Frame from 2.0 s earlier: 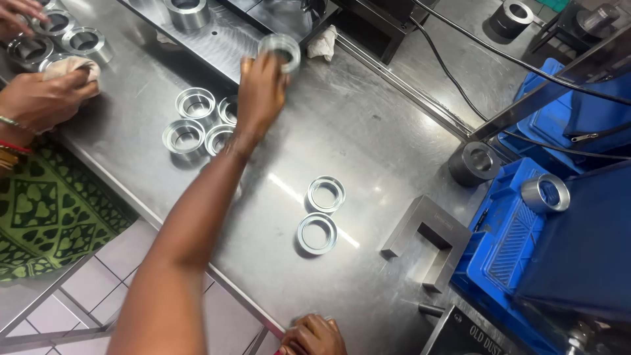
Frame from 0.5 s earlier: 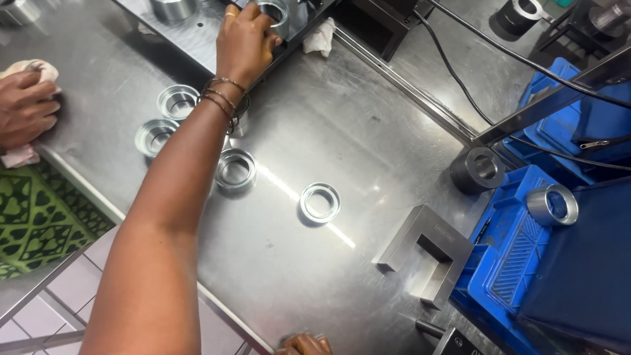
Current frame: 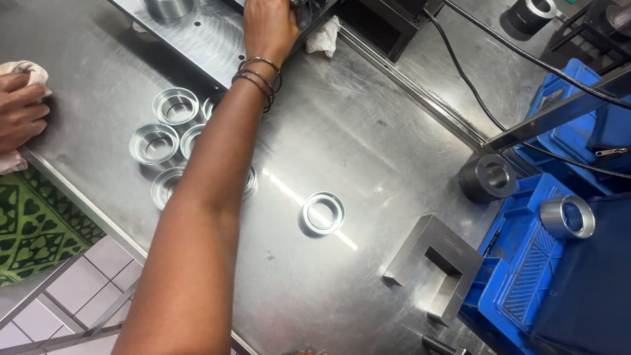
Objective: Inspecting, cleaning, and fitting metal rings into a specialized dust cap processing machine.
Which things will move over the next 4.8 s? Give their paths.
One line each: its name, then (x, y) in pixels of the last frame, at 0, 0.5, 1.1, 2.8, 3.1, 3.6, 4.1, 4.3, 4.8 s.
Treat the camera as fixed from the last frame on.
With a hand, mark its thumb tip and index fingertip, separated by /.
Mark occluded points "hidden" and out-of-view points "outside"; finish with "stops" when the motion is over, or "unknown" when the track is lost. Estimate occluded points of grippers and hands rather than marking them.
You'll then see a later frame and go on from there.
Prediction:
shiny metal ring: (294, 5) (287, 30) (164, 81) (164, 81) (164, 81) hidden hidden hidden hidden
shiny metal ring: (322, 213) (322, 213) (322, 213) outside (268, 106) (194, 170) hidden hidden hidden
left hand: (293, 10)/(290, 5) (298, 57)/(288, 43) (294, 185)/(303, 160) (290, 15)/(288, 4) (277, 132)/(270, 124) (304, 207)/(303, 191) (474, 276)/(467, 274) (466, 260)/(464, 270) (484, 291)/(479, 298)

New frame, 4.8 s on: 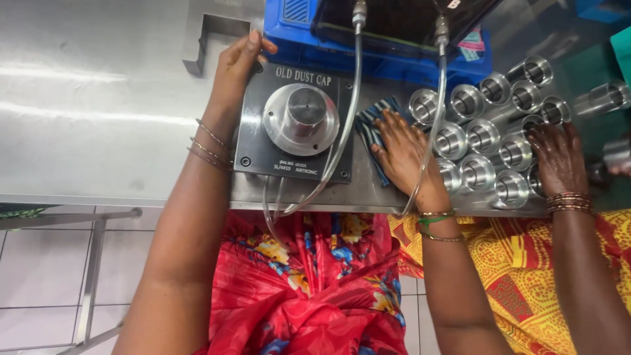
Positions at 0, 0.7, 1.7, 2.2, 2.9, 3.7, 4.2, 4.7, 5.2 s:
blue striped cloth: (377, 130) (374, 162) (376, 171) (503, 132) (326, 144) outside stops
shiny metal ring: hidden hidden hidden hidden hidden hidden (456, 192) (456, 192) (499, 163)
left hand: (254, 33)/(272, 53) (257, 42)/(276, 57) (258, 39)/(276, 54) (253, 36)/(268, 49) (310, 126)/(314, 96) outside (288, 2)/(312, 30) (279, 7)/(303, 33) (274, 4)/(299, 30)
right hand: (375, 146)/(381, 120) (361, 193)/(354, 181) (376, 209)/(365, 198) (555, 121)/(564, 123) (512, 126)/(510, 112) (490, 193)/(464, 172) (430, 203)/(468, 180) (424, 198)/(470, 179) (473, 169)/(527, 166)

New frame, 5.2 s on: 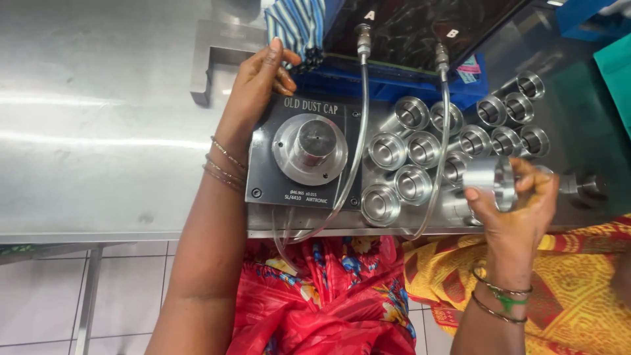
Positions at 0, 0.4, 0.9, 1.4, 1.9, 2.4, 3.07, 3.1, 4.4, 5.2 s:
shiny metal ring: (490, 182) (330, 132) (316, 144) (316, 144) (324, 148) (242, 78) (235, 101) (236, 99) (235, 77) (28, 144)
shiny metal ring: (412, 183) (412, 183) (412, 183) (412, 183) (429, 195) (428, 199) (491, 181) (491, 178) (317, 140) (322, 130)
left hand: (273, 42)/(296, 62) (266, 40)/(295, 61) (303, 101)/(296, 77) (346, 191)/(346, 120) (348, 192)/(335, 117) (293, 113)/(245, 64) (245, 133)/(234, 101) (246, 131)/(235, 99) (260, 108)/(234, 91) (310, 116)/(298, 108)
right hand: (466, 191)/(516, 187) (300, 161)/(346, 124) (408, 163)/(428, 141) (403, 220)/(430, 182) (405, 220)/(431, 176) (400, 221)/(430, 181) (472, 193)/(512, 176) (477, 188)/(521, 168) (293, 167)/(325, 98) (299, 158)/(326, 94)

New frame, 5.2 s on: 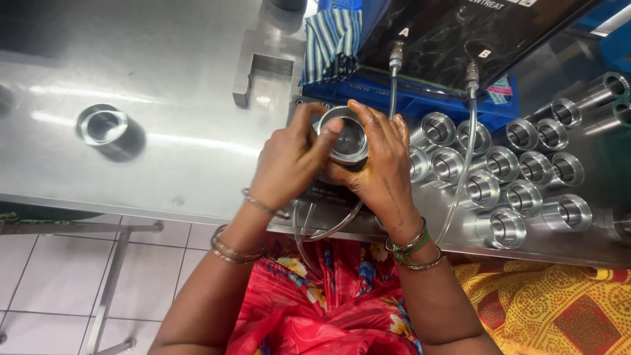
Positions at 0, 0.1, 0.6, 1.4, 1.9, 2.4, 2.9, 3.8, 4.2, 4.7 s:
shiny metal ring: (344, 135) (346, 136) (346, 138) (349, 139) (352, 143) (352, 124) (346, 134) (352, 144) (353, 143) (355, 140)
left hand: (334, 122)/(324, 115) (337, 121)/(328, 118) (332, 118)/(330, 119) (339, 126)/(335, 120) (342, 130)/(333, 125) (348, 125)/(341, 113) (341, 104)/(326, 121) (374, 185)/(374, 125) (370, 186)/(362, 116) (368, 180)/(364, 120)
right hand: (319, 160)/(351, 103) (319, 164)/(354, 104) (318, 169)/(357, 104) (353, 134)/(356, 133) (355, 136)/(353, 141) (352, 118)/(348, 119) (354, 105)/(361, 129) (371, 226)/(401, 187) stops

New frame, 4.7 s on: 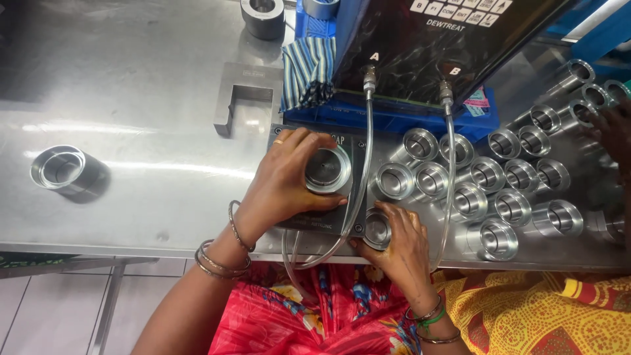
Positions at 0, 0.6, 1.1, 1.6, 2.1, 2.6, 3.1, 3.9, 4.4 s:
shiny metal ring: (324, 167) (239, 140) (251, 117) (253, 114) (202, 153) (106, 141) stops
shiny metal ring: (377, 228) (380, 222) (349, 174) (322, 171) (325, 172) (325, 172) (325, 172) (226, 115) (250, 129)
shiny metal ring: (393, 181) (393, 181) (393, 181) (393, 181) (395, 189) (400, 200) (402, 199) (395, 207) (404, 218)
left hand: (343, 203)/(334, 144) (261, 160)/(240, 148) (271, 146)/(261, 130) (272, 141)/(256, 120) (225, 168)/(204, 157) (257, 166)/(238, 137) (317, 202)/(300, 137) (258, 127)/(222, 108) (260, 154)/(233, 118)
right hand: (353, 243)/(379, 203) (358, 240)/(376, 199) (323, 198)/(344, 137) (295, 200)/(318, 142) (377, 226)/(392, 200) (381, 225)/(393, 208) (383, 224)/(396, 208) (372, 227)/(404, 191) (379, 230)/(407, 198)

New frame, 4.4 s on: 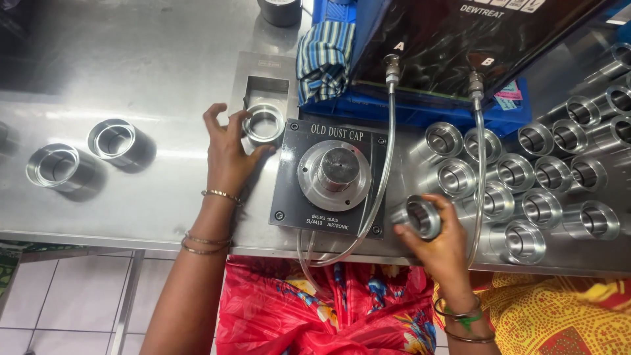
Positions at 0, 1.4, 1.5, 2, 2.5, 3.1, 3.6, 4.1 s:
shiny metal ring: (54, 166) (54, 166) (40, 157) hidden hidden hidden hidden hidden
shiny metal ring: (112, 139) (97, 134) (85, 129) hidden hidden hidden hidden hidden
shiny metal ring: (263, 123) (144, 150) (127, 148) (24, 132) stops
shiny metal ring: (421, 217) (337, 168) (337, 168) (337, 168) (341, 167) (239, 126) (254, 138) (265, 100)
shiny metal ring: (456, 177) (447, 187) (430, 196) (421, 200) (423, 200) (421, 198) (428, 202) (353, 165)
left hand: (273, 149)/(246, 113) (176, 169)/(136, 163) (160, 167)/(123, 164) (373, 216)/(356, 137) (366, 205)/(356, 137) (266, 144)/(235, 130) (262, 169)/(261, 146) (271, 129)/(262, 110)
right hand: (395, 230)/(425, 197) (399, 219)/(427, 194) (396, 221)/(423, 194) (398, 216)/(426, 184) (397, 214)/(424, 184) (394, 213)/(420, 185) (405, 216)/(431, 196) (328, 191)/(361, 145)

